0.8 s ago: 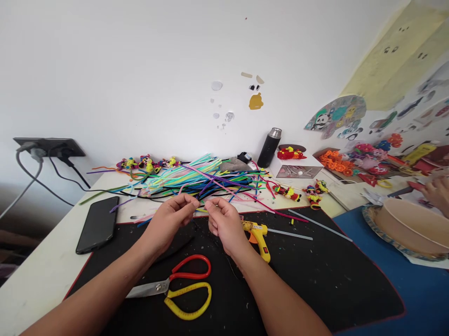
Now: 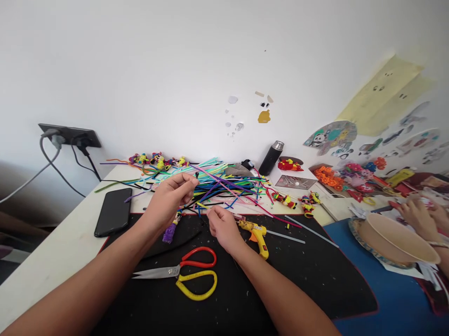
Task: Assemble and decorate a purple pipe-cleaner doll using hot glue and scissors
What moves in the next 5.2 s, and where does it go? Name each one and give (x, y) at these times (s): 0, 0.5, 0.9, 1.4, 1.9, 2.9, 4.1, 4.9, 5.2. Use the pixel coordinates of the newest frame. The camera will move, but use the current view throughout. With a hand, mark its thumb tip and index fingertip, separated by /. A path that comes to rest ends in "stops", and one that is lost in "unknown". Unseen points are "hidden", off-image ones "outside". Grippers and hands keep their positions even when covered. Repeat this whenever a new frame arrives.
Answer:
yellow hot glue gun: (257, 234) (257, 234) (257, 234) (257, 234) (257, 234) (241, 212) (211, 201) stops
small black pipe-cleaner piece: (196, 175) (195, 192) (194, 199) (190, 204) (194, 208) (193, 207) (179, 194) stops
left hand: (200, 181)/(194, 187) (198, 193)/(191, 200) (194, 198)/(189, 205) (192, 205)/(187, 212) (195, 208)/(190, 216) (193, 207)/(189, 216) (183, 196)/(178, 205) stops

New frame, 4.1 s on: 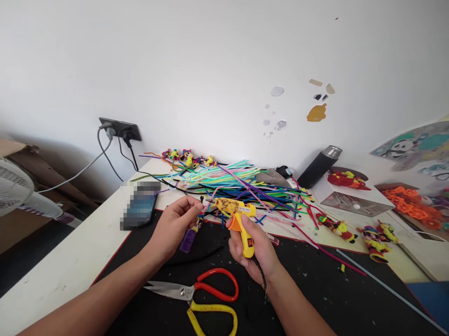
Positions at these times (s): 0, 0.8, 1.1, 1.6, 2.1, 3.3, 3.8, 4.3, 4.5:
right hand: (243, 212)/(229, 228) (235, 218)/(226, 235) stops

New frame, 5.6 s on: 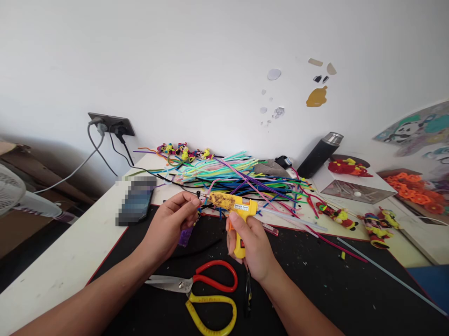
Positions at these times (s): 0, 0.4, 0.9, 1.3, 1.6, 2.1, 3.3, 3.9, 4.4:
yellow hot glue gun: (237, 208) (236, 208) (236, 207) (253, 214) (300, 247) (306, 261) (303, 260) stops
small black pipe-cleaner piece: (199, 195) (198, 194) (199, 195) (191, 193) (192, 192) (197, 197) (204, 202) (208, 207) (205, 203)
left hand: (202, 199)/(197, 208) (201, 198)/(196, 208) (204, 199)/(197, 211) (196, 197)/(192, 203) (195, 197)/(191, 205) (200, 201)/(196, 208) (206, 208)/(202, 214) (209, 210)/(205, 218) (209, 207)/(207, 215)
right hand: (232, 210)/(226, 230) (231, 211)/(224, 230) (231, 209)/(225, 227) (251, 212)/(239, 227) (297, 238)/(285, 257) (309, 259)/(325, 286) (226, 231)/(223, 228) (220, 224)/(223, 225) (217, 210)/(219, 213)

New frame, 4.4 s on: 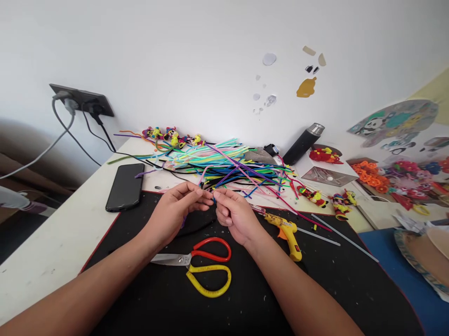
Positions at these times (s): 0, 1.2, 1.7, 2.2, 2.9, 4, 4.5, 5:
small black pipe-cleaner piece: (203, 186) (202, 187) (204, 188) (208, 192) (209, 193) (210, 196) stops
left hand: (207, 189)/(205, 197) (206, 191)/(203, 199) (208, 192)/(205, 200) (211, 195)/(209, 202) (211, 194)/(208, 201) (217, 200)/(210, 206) stops
right hand: (214, 192)/(215, 196) (217, 228)/(214, 225) (219, 226)/(216, 226) (220, 209)/(219, 210) (217, 208)/(215, 209) stops

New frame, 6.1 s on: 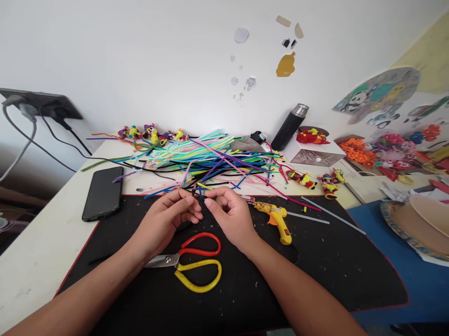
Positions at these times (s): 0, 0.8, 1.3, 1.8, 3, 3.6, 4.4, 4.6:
left hand: (196, 197)/(194, 206) (205, 206)/(202, 212) (205, 206)/(202, 212) (206, 206)/(202, 212) stops

